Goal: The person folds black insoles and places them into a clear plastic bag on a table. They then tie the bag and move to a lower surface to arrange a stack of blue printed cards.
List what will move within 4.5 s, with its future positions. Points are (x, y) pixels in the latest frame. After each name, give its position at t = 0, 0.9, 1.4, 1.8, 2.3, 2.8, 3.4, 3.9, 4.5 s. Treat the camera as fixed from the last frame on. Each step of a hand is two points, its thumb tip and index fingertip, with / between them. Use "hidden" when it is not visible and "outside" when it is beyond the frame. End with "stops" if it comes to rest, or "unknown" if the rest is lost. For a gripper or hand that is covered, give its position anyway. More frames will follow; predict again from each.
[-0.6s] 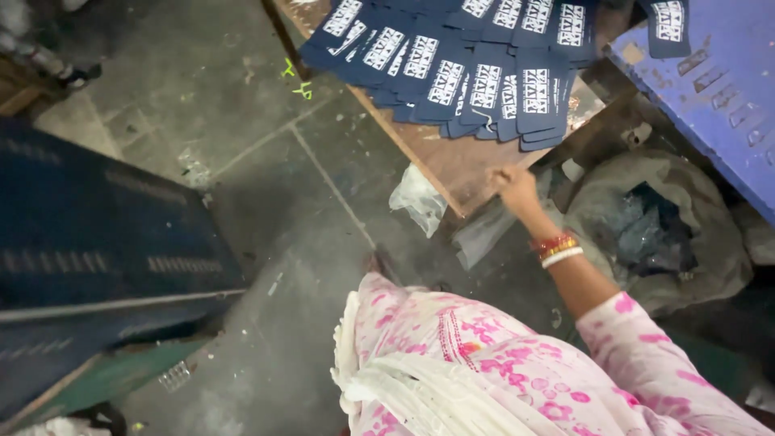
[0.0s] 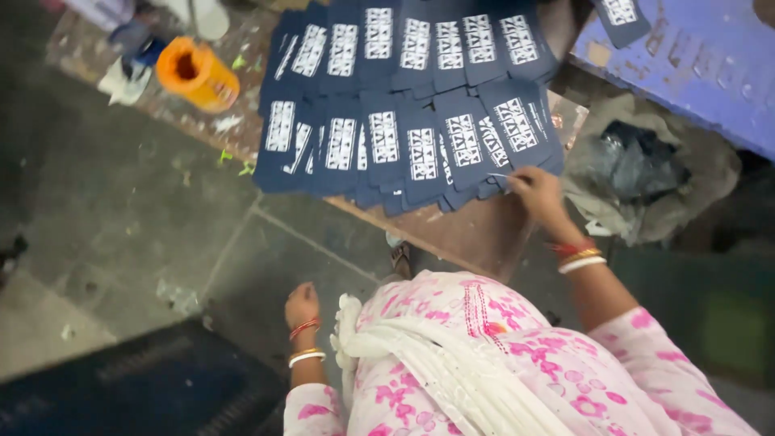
stack of navy printed cards: (519, 127) (603, 170) (617, 170) (613, 173) (556, 183) (594, 170) (529, 192) (529, 191) (558, 208)
left hand: (311, 284)/(309, 281) (565, 224)/(565, 184) (553, 228)/(554, 201) (539, 213)/(541, 195) (522, 221)/(524, 206) (514, 226)/(516, 210) (490, 220)/(491, 204) (485, 222)/(486, 206) (531, 217)/(531, 172)
right hand: (515, 177)/(517, 174) (607, 174)/(643, 159) (627, 181)/(635, 166) (623, 180)/(630, 168) (572, 178)/(584, 183) (600, 188)/(615, 168) (538, 192)/(555, 190) (534, 200)/(538, 180) (590, 224)/(591, 196)

